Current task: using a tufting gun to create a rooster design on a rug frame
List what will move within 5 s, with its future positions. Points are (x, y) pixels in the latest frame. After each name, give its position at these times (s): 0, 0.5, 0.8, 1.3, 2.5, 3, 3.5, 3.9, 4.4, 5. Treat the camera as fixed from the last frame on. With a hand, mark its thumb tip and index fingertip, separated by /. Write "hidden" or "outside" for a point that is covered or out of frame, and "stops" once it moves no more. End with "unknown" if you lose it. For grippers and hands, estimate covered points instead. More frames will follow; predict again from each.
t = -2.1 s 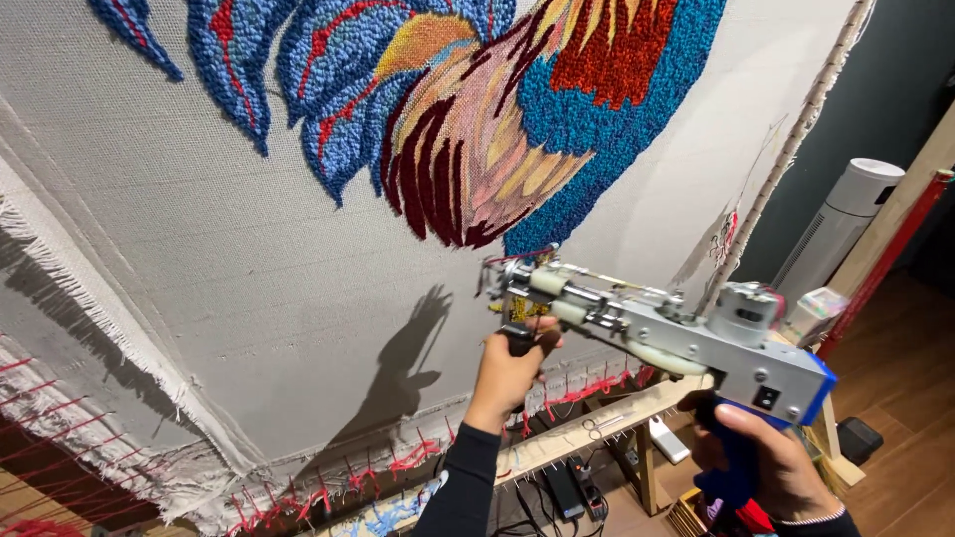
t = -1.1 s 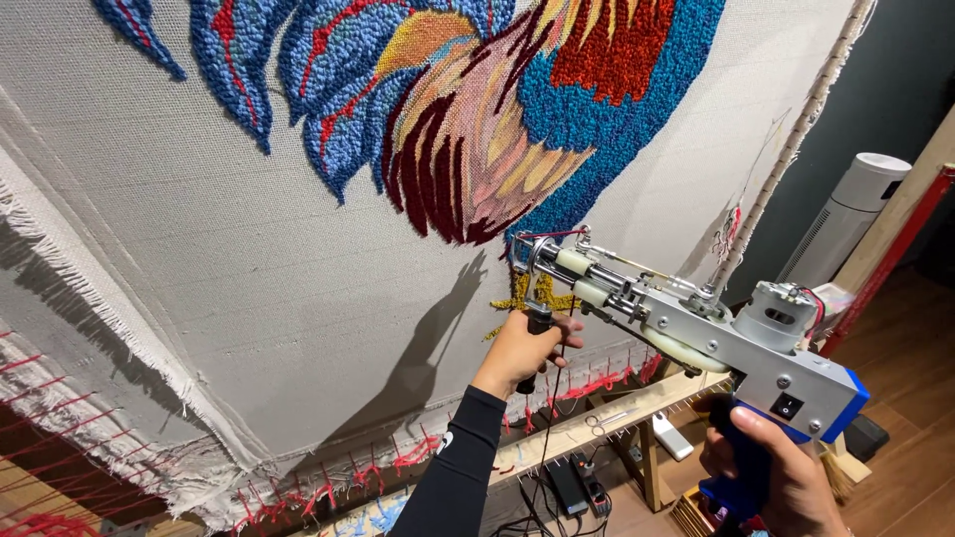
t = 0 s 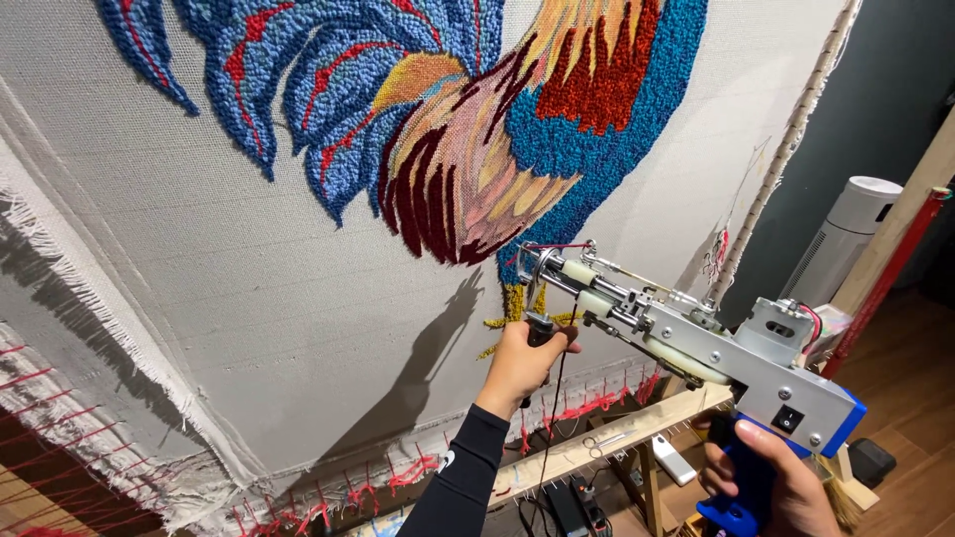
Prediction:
silver and blue tufting gun: (713, 352) (726, 366) (729, 367) (737, 328) (704, 355) (700, 357) (698, 357) (693, 351) stops
left hand: (565, 336)/(575, 338) (582, 345)/(591, 345) (586, 348)/(595, 348) (593, 309)/(594, 319) (569, 338)/(568, 353) (558, 338)/(560, 348) (553, 339)/(561, 344) stops
right hand: (744, 429)/(709, 425) (751, 455)/(711, 441) (751, 460)/(714, 447) (762, 422)/(721, 405) (736, 451)/(692, 427) (732, 459)/(687, 433) (729, 457)/(684, 432) (720, 454)/(676, 427) stops

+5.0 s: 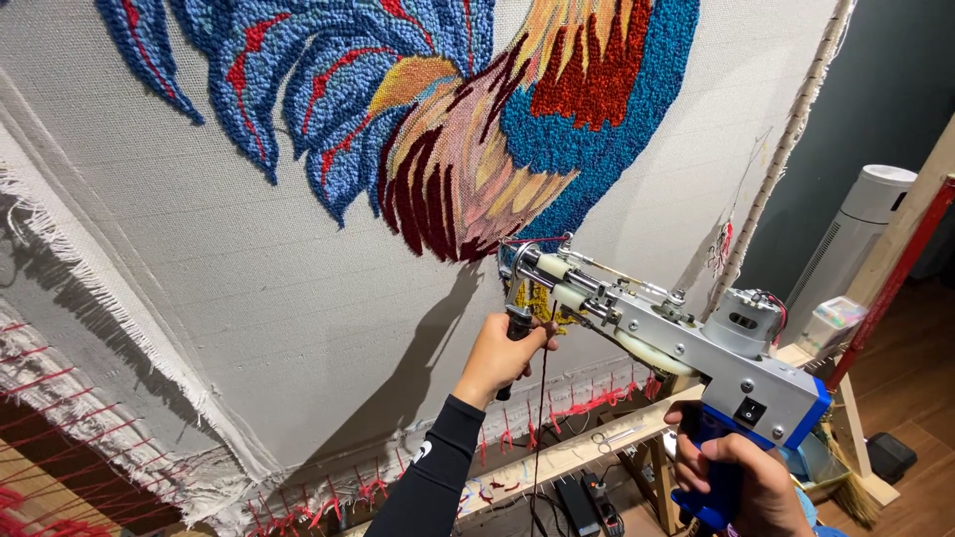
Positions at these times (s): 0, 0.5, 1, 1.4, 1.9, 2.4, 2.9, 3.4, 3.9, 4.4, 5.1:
silver and blue tufting gun: (683, 345) (702, 340) (713, 341) (692, 338) (682, 339) (675, 344) (665, 342) (669, 343) (651, 342) (642, 342) (630, 336)
left hand: (544, 330)/(551, 332) (559, 321)/(561, 326) (568, 318)/(574, 322) (550, 320)/(555, 325) (544, 322)/(545, 328) (539, 329)/(545, 334) (536, 329)/(534, 339) (534, 329)/(535, 337) (519, 331)/(524, 337) (517, 331)/(518, 341) (516, 319)/(515, 332)
right hand: (711, 446)/(670, 422) (728, 448)/(686, 422) (738, 448)/(694, 419) (720, 444)/(678, 415) (710, 442)/(669, 415) (705, 446)/(664, 420) (697, 447)/(655, 419) (700, 447)/(657, 419) (686, 441)/(645, 417) (677, 439)/(638, 413) (661, 432)/(632, 415)

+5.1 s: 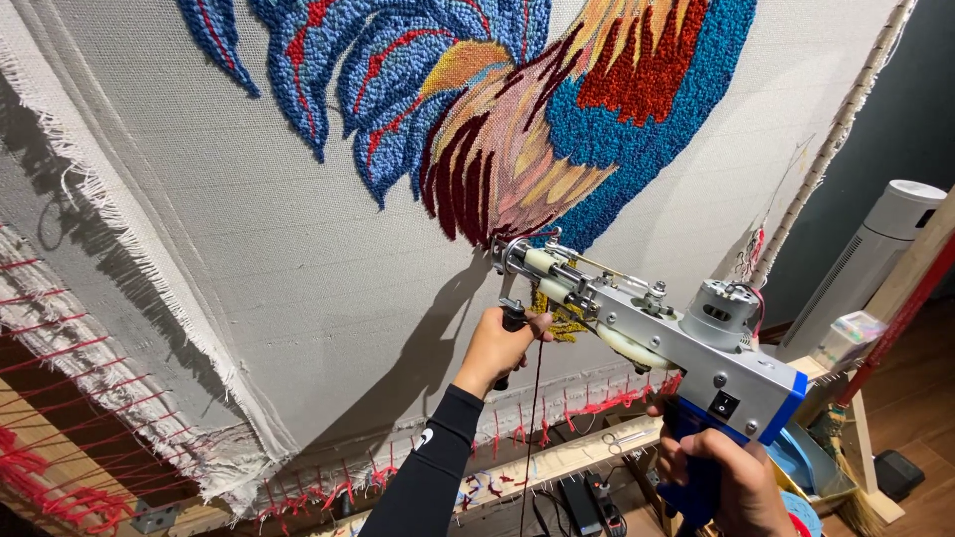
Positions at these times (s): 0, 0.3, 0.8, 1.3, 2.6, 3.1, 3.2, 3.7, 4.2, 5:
silver and blue tufting gun: (666, 340) (649, 334) (598, 327) (605, 313) (649, 331) (719, 342) (711, 341) (716, 348) (700, 354) (680, 347)
left hand: (547, 315)/(544, 328) (543, 306)/(540, 319) (519, 285)/(522, 293) (521, 275)/(525, 283) (527, 307)/(544, 288) (576, 320)/(583, 322) (568, 313)/(573, 311) (497, 239)/(485, 235) (522, 300)/(515, 296) (568, 333)/(561, 343)
right hand: (694, 438)/(662, 419) (675, 433)/(661, 429) (618, 421)/(624, 398) (620, 403)/(623, 395) (683, 431)/(681, 414) (753, 447)/(736, 452) (749, 447)/(727, 449) (749, 456)/(716, 434) (736, 458)/(698, 429) (717, 450)/(691, 414)

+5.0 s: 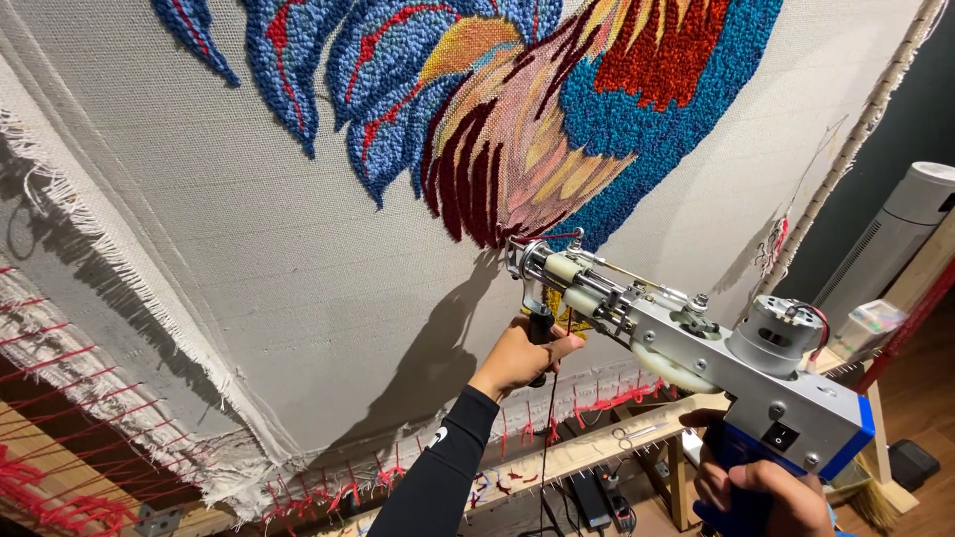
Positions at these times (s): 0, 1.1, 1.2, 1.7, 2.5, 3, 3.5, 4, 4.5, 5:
silver and blue tufting gun: (701, 355) (619, 328) (624, 325) (612, 323) (618, 320) (626, 315) (699, 346) (713, 360) (695, 351) (609, 333)
left hand: (579, 340)/(571, 349) (523, 283)/(528, 289) (525, 283)/(530, 291) (520, 276)/(520, 280) (517, 272)/(514, 274) (521, 269)/(520, 266) (575, 311)/(571, 298) (585, 327)/(590, 329) (572, 327)/(581, 334) (527, 289)/(533, 295)
right hand: (742, 468)/(712, 427) (635, 437)/(640, 416) (636, 426)/(636, 410) (612, 415)/(602, 403) (608, 423)/(591, 395) (620, 421)/(599, 394) (726, 466)/(698, 448) (745, 480)/(703, 440) (726, 469)/(696, 437) (633, 437)/(636, 421)

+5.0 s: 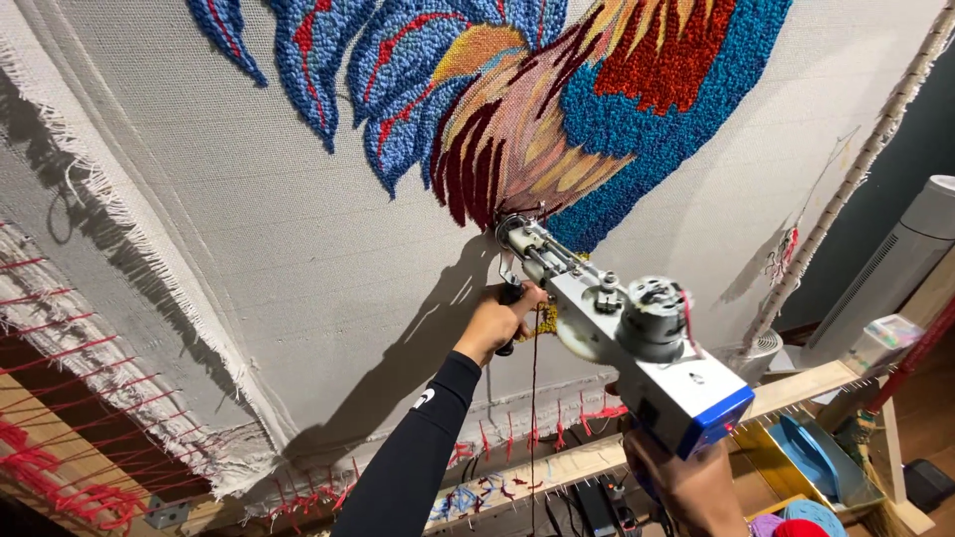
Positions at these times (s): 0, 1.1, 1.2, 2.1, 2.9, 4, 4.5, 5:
silver and blue tufting gun: (618, 334) (646, 313) (651, 314) (728, 361) (667, 334) (679, 322) (750, 354) (720, 359)
left hand: (537, 288)/(544, 295) (535, 269)/(534, 271) (538, 267)/(538, 272) (598, 330)/(602, 329) (562, 305)/(563, 308) (566, 288)/(559, 275) (612, 318)/(613, 328) (595, 340)/(595, 343)
right hand: (640, 438)/(644, 422) (638, 415)/(615, 392) (642, 417)/(619, 392) (753, 490)/(717, 456) (678, 438)/(655, 419) (685, 432)/(651, 400) (777, 488)/(732, 442) (752, 485)/(700, 440)

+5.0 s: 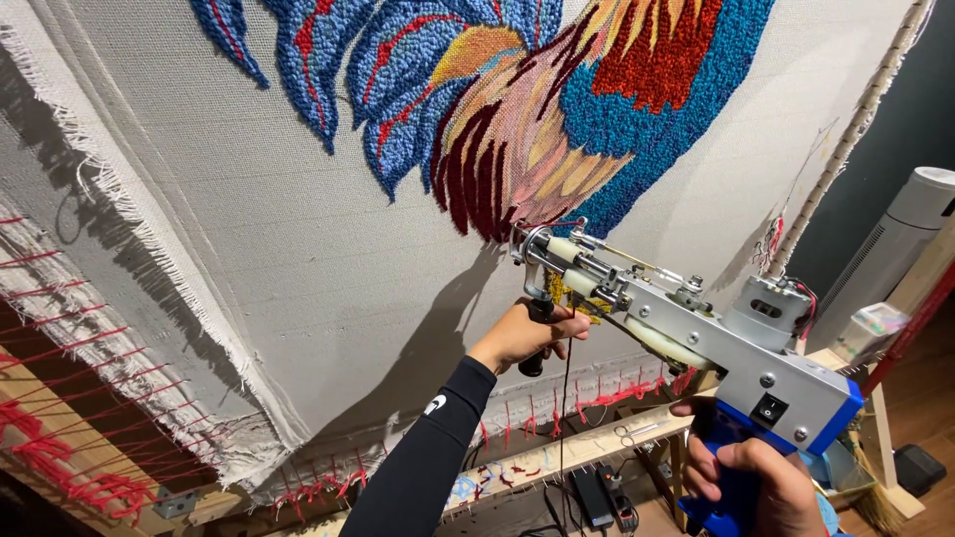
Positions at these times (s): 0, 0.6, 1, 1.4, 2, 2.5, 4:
silver and blue tufting gun: (698, 337) (657, 312) (638, 308) (640, 301) (652, 297) (725, 330) (790, 337)
left hand: (582, 323)/(583, 327) (557, 288)/(556, 289) (541, 280)/(540, 278) (541, 273)/(540, 269) (546, 271)/(541, 260) (599, 294)/(605, 301) (509, 228)/(504, 216)
right hand: (727, 452)/(681, 414) (667, 411)/(640, 384) (635, 403)/(616, 377) (633, 393)/(610, 371) (648, 393)/(614, 361) (753, 460)/(716, 428) (795, 473)/(742, 407)

